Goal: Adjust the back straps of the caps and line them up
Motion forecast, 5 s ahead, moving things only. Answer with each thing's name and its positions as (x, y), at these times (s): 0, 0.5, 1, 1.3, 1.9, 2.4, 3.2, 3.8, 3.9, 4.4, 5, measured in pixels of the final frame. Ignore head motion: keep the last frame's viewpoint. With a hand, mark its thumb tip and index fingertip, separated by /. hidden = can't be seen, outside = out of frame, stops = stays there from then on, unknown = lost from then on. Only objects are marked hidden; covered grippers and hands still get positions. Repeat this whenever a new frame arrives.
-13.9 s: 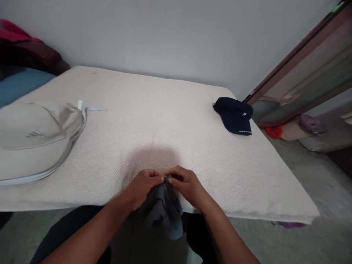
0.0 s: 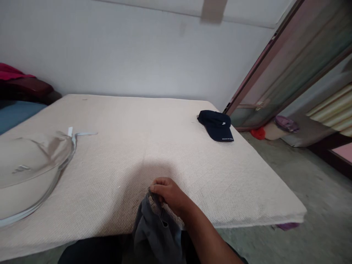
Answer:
gray cap with white lettering: (156, 233) (157, 233) (158, 225) (164, 216) (166, 207) (157, 198) (151, 203) stops
right hand: (151, 189)/(156, 194) (152, 189)/(157, 194) (158, 180)/(162, 185) (162, 171)/(167, 176) (168, 160)/(169, 166) (168, 151)/(167, 157) (153, 157)/(154, 160) (155, 155)/(154, 160) (155, 154)/(153, 160) (159, 155)/(154, 155) (154, 162)/(155, 160)

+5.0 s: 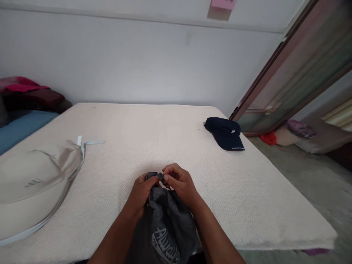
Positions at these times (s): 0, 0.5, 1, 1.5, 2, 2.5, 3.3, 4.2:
gray cap with white lettering: (164, 225) (164, 226) (166, 230) (164, 229) (164, 228) (165, 229) (166, 231) (166, 233)
left hand: (161, 176)/(159, 181) (162, 176)/(161, 182) (161, 176)/(162, 179) (162, 178)/(161, 180) (164, 179)/(164, 181) (165, 180)/(164, 181) (166, 182)/(164, 183) (168, 185)/(164, 183)
right hand: (164, 177)/(164, 175) (163, 179)/(164, 176) (173, 172)/(173, 171) (166, 178)/(169, 181) (168, 181)/(171, 185) (167, 180)/(168, 183) (167, 178)/(170, 182) (166, 179)/(171, 183)

